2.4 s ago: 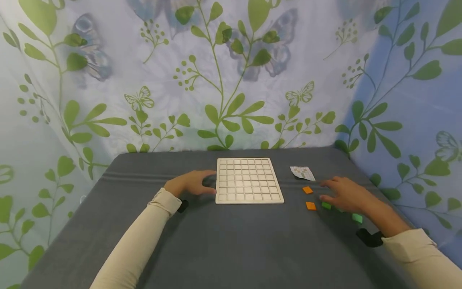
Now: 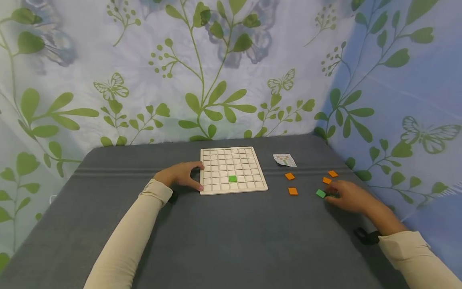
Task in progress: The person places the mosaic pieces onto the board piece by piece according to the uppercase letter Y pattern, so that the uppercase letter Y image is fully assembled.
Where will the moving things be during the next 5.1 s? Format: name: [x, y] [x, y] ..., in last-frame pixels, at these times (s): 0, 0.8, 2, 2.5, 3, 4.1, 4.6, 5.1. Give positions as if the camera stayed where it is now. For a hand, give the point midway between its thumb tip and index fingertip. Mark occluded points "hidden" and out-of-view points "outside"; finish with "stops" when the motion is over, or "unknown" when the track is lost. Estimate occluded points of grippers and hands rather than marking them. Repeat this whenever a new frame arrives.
green square tile: hidden [260, 173] [233, 173] stops
green square tile: [336, 201] [336, 201] [336, 201] [335, 200] [314, 191] [233, 168] stops

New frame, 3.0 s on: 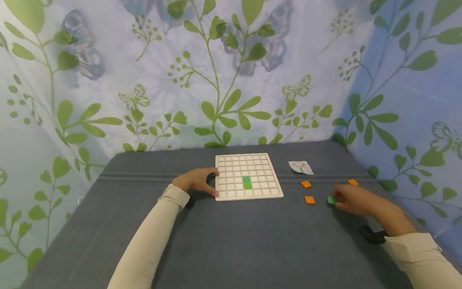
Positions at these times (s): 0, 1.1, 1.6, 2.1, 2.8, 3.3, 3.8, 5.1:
green square tile: [331, 200] [247, 174] stops
orange square tile: [306, 184] hidden [307, 185] [298, 178] [231, 163] stops
orange square tile: [310, 200] [310, 200] [310, 200] [310, 200] [310, 200] hidden hidden [267, 171]
right hand: [331, 202] [256, 175] [311, 186] [300, 179] [237, 164] [240, 162] unknown

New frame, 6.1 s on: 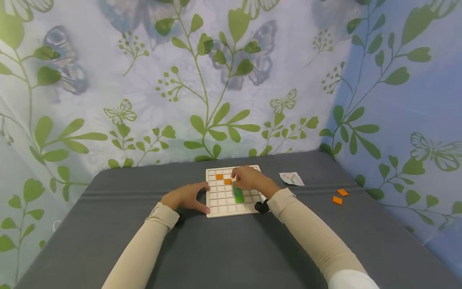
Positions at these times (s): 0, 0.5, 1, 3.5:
orange square tile: [337, 200] [337, 200] [325, 194] [244, 181]
orange square tile: [343, 192] hidden hidden [333, 189]

